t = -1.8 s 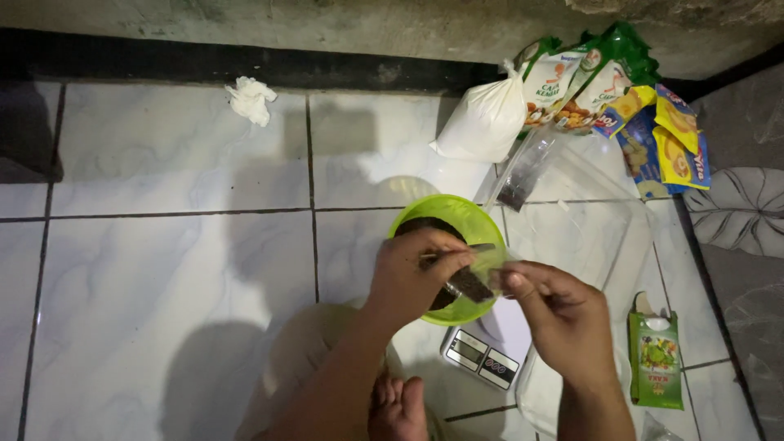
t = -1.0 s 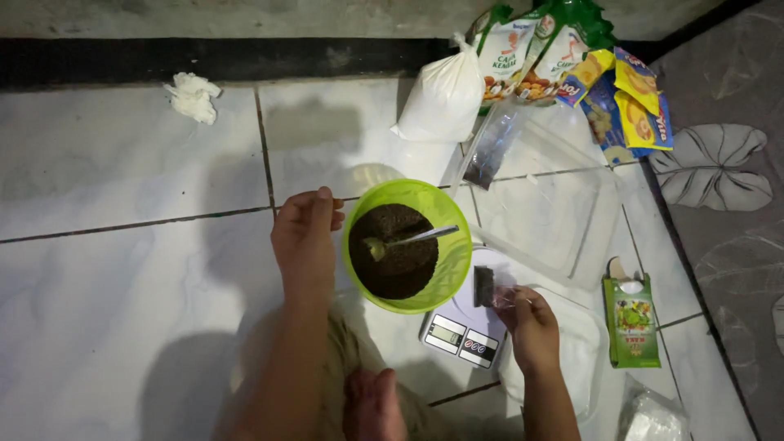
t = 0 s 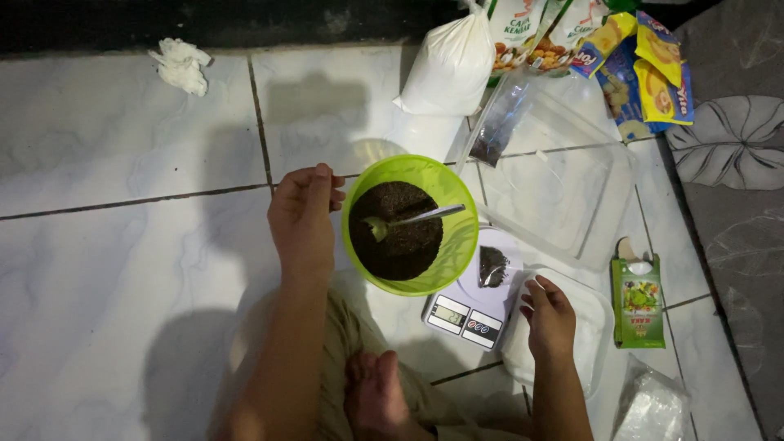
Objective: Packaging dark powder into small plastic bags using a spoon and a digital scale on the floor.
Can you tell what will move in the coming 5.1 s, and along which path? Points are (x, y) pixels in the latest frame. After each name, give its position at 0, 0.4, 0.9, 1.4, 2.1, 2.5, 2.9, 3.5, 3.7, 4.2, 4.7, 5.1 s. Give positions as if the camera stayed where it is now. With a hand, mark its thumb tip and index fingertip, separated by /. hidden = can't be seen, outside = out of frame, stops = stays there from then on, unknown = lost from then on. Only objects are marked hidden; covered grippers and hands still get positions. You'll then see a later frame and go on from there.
small clear plastic bag of dark powder: (494, 267) (494, 267) (539, 339) (521, 273) (500, 266) (501, 267) (499, 269) (516, 284) (519, 307) (525, 290) (489, 269) (489, 269)
left hand: (324, 170)/(328, 175) (329, 174)/(333, 184) (531, 370)/(522, 289) (508, 310)/(505, 286) (494, 292)/(495, 274) (497, 294)/(498, 275) (497, 293)/(500, 275) (485, 310)/(484, 277) (493, 326)/(505, 267) (435, 277)/(433, 258) (361, 237)/(360, 218) (356, 233)/(357, 214)
right hand: (529, 285)/(535, 279) (536, 284)/(538, 282) (613, 350)/(599, 349) (510, 263)/(499, 218) (488, 233)/(463, 229) (484, 235)/(463, 233) (487, 238)/(468, 233) (556, 305)/(533, 271) (553, 339)/(545, 291) (542, 291)/(541, 293) (520, 278)/(532, 271) (530, 286)/(543, 280)

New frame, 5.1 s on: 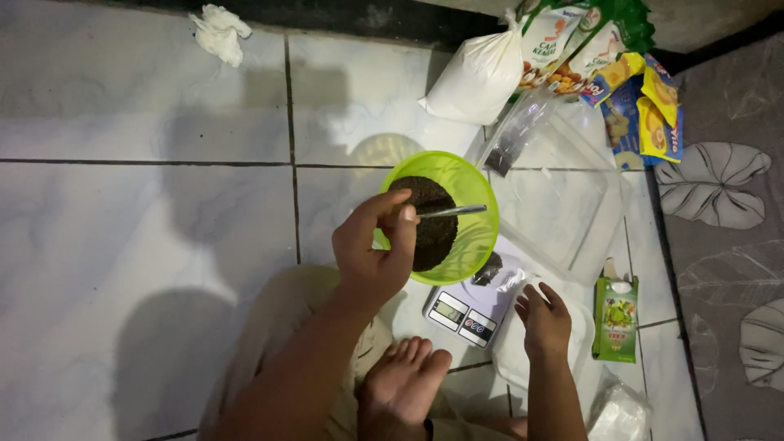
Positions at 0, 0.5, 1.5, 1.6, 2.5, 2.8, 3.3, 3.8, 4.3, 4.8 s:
small clear plastic bag of dark powder: (491, 271) (491, 271) (541, 323) (526, 331) (493, 275) (491, 276) (490, 275) (492, 274) (496, 272) (526, 312)
left hand: (406, 213)/(408, 195) (406, 212)/(409, 196) (537, 352)/(534, 288) (538, 359)/(534, 297) (504, 288)/(511, 284) (503, 286)/(514, 279) (505, 288)/(514, 280) (505, 288)/(513, 285) (508, 292)/(515, 278) (512, 317)/(522, 283)
right hand: (529, 289)/(540, 286) (528, 289)/(536, 291) (594, 323)/(604, 325) (589, 319)/(600, 320) (503, 241)/(478, 233) (502, 242)/(480, 231) (502, 241)/(478, 231) (506, 242)/(482, 230) (521, 251)/(500, 239) (566, 337)/(574, 287)

